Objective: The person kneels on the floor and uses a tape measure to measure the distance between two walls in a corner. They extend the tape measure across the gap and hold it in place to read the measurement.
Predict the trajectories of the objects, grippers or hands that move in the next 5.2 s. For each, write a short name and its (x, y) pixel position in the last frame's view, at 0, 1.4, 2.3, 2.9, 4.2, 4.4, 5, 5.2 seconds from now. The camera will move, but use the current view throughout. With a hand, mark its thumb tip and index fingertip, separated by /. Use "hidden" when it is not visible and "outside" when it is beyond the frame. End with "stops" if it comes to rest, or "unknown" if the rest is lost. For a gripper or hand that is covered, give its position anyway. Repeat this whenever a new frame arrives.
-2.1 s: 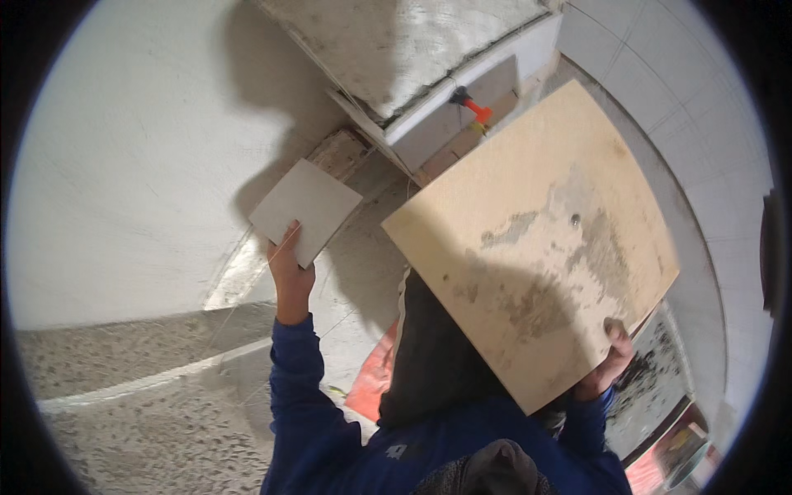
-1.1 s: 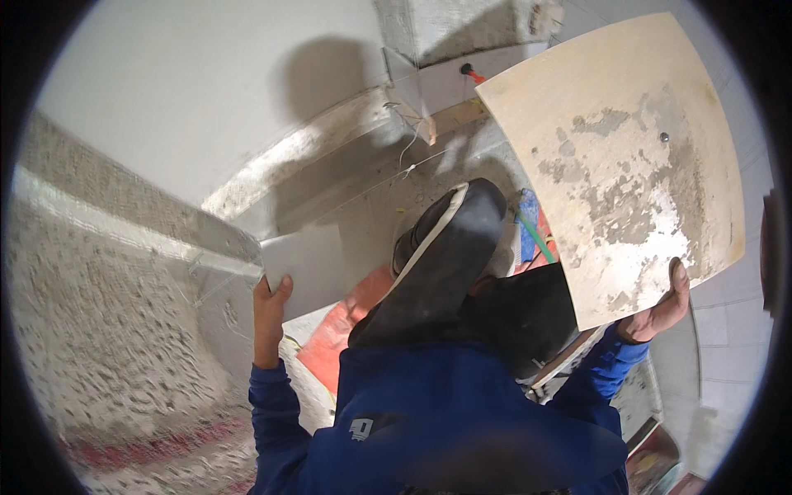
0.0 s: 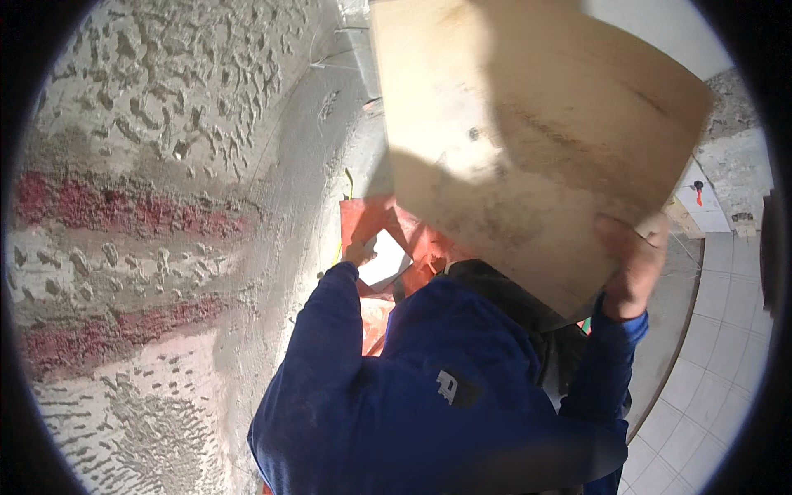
large stained beige board: (532, 148) (508, 237) (388, 211) (368, 214) (381, 216) (374, 207) (494, 179) (546, 171)
left hand: (375, 256)/(363, 247) (404, 225)/(385, 221) (337, 227)/(320, 225) (324, 228)/(303, 221) (329, 247)/(311, 212) (316, 246)/(290, 222) (646, 114)/(642, 113) (657, 109)/(654, 112)
right hand: (608, 227)/(612, 195) (491, 212)/(484, 199) (706, 156)/(708, 141) (708, 161)/(705, 152) (710, 190)/(715, 172) (709, 215)/(713, 200) (712, 239)/(713, 231) (707, 256)/(708, 251)

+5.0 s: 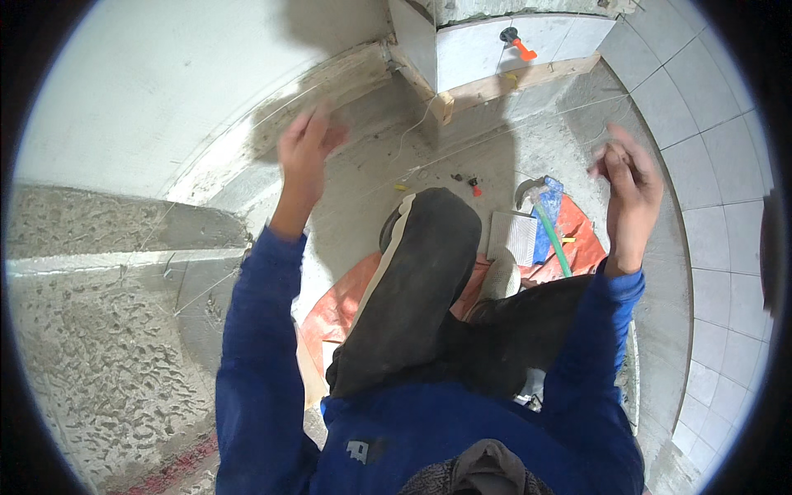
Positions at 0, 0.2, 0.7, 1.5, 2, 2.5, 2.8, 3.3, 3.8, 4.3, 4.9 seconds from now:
large stained beige board: (272, 368) (272, 359) (276, 307) stops
left hand: (318, 117)/(327, 108) (375, 35)/(382, 37) (402, 33)/(394, 29) (404, 20)/(400, 18) (401, 12)/(401, 9) outside outside outside outside (428, 14)/(424, 2) (444, 15)/(446, 8)
right hand: (609, 153)/(605, 130) (623, 180)/(621, 162) (659, 200)/(655, 185) (670, 208)/(667, 192) (675, 207)/(672, 191) (675, 205)/(673, 189) (670, 195)/(666, 180) (674, 196)/(668, 182) (679, 187)/(673, 174) (691, 209)/(686, 196) (704, 221)/(701, 206)

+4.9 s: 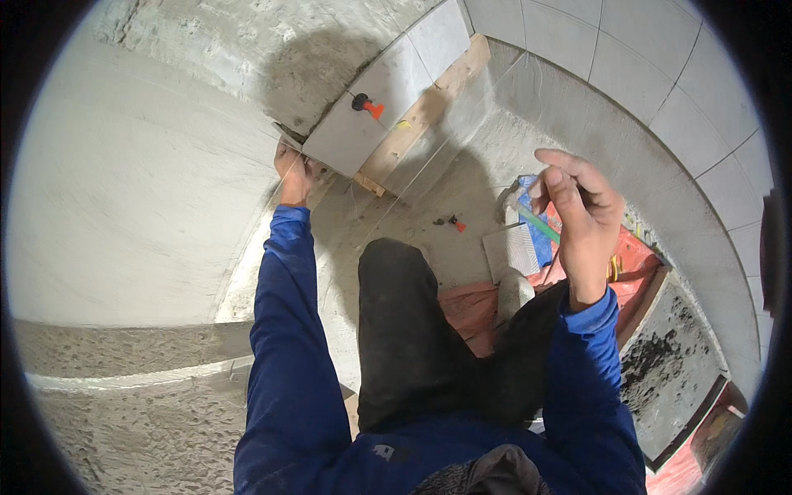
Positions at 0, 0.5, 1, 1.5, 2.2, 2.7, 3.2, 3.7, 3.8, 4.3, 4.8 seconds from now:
left hand: (296, 140)/(296, 131) (307, 231)/(300, 215) (307, 330)/(300, 312) (291, 255)/(284, 235) (294, 199)/(284, 182) (285, 206)/(278, 182) (288, 201)/(279, 181) (292, 203)/(285, 180) (293, 203)/(285, 180) (290, 207)/(283, 188) (292, 212)/(291, 197)
right hand: (553, 173)/(539, 157) (545, 201)/(531, 182) (595, 272)/(592, 249) (595, 371)/(600, 351) (572, 359)/(589, 343) (598, 332)/(599, 318) (608, 337)/(609, 322) (606, 345)/(609, 329) (606, 344)/(608, 329) (614, 338)/(615, 324) (589, 349)/(589, 336)

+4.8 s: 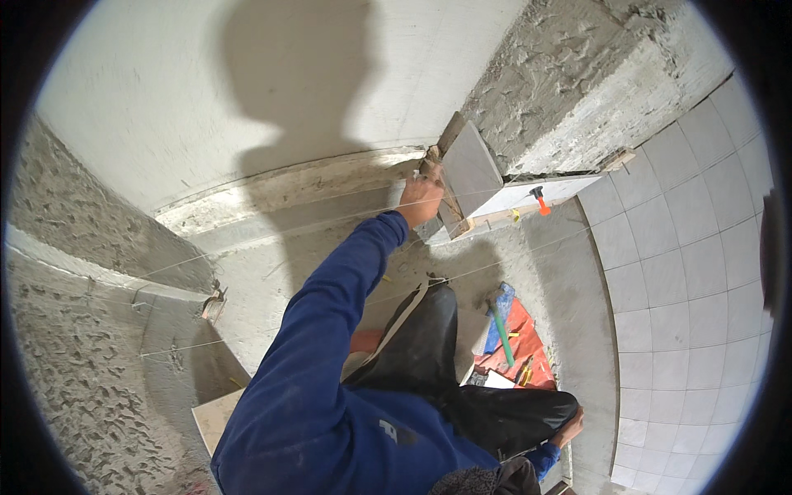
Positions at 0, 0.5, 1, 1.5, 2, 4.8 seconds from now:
left hand: (427, 200)/(436, 186) (425, 196)/(429, 188) (433, 146)/(450, 116) (463, 140)/(474, 105) (420, 249)/(436, 232) unknown
right hand: (582, 407)/(575, 402) (581, 400)/(574, 396) (578, 391)/(572, 390) (591, 389)/(587, 387) (604, 396)/(600, 392) unknown

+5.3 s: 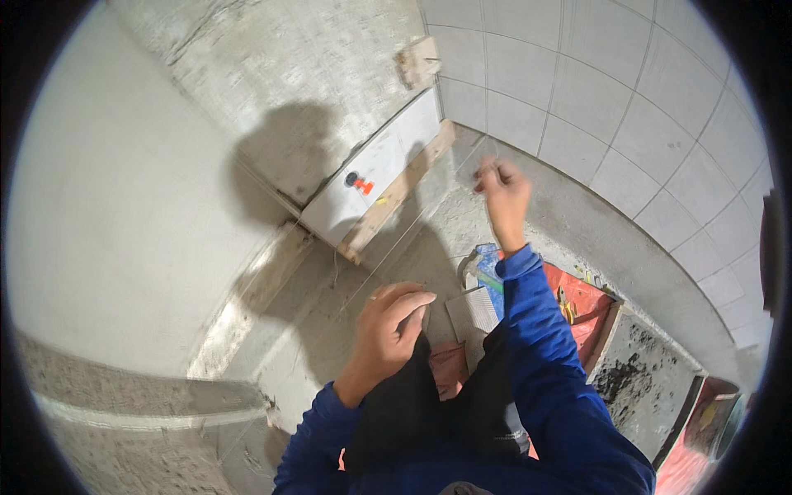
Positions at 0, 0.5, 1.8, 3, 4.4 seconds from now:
thin white guide string: hidden hidden (295, 387) (357, 296) (317, 341)
left hand: (415, 307)/(424, 296) (469, 279)/(478, 262) (262, 465)/(258, 461) (201, 432)/(193, 427) (388, 345)/(383, 319)
right hand: (481, 161)/(477, 159) (530, 171)/(525, 161) (477, 244)/(473, 235) (496, 215)/(492, 210) (495, 239)/(491, 233)

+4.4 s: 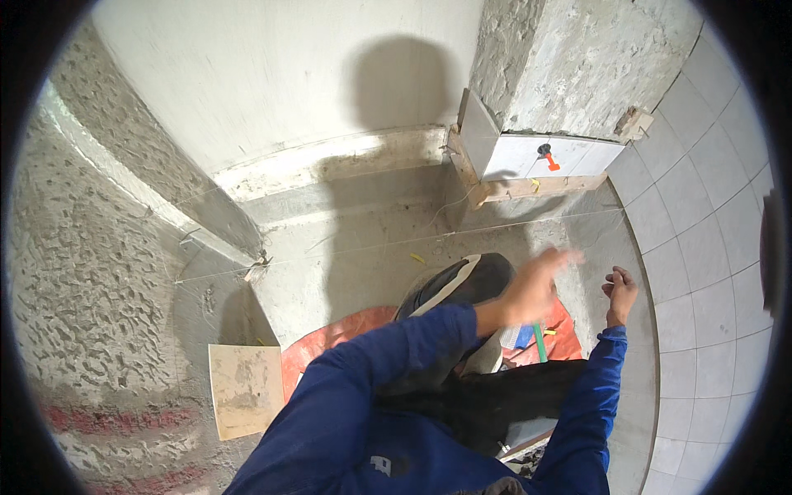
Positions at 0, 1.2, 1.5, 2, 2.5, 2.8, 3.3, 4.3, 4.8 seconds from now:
thin white guide string: (421, 239) (434, 235) (464, 229) (481, 224) (620, 226) (624, 229) (605, 257) (598, 243) (615, 231)
left hand: (547, 282)/(570, 258) (530, 336)/(542, 326) (537, 329)/(552, 322) (535, 327)/(546, 326) (549, 331)/(560, 324) (553, 336)/(559, 322) (595, 307)/(604, 306) (598, 287)/(596, 286) (614, 258)/(624, 254)
right hand: (617, 272)/(613, 266) (609, 267)/(606, 263) (612, 261)/(608, 257) (616, 268)/(613, 264) (617, 262)/(614, 258) (619, 256)/(615, 252) (611, 264)/(603, 264) (601, 249)/(601, 251) (609, 240)/(609, 243)

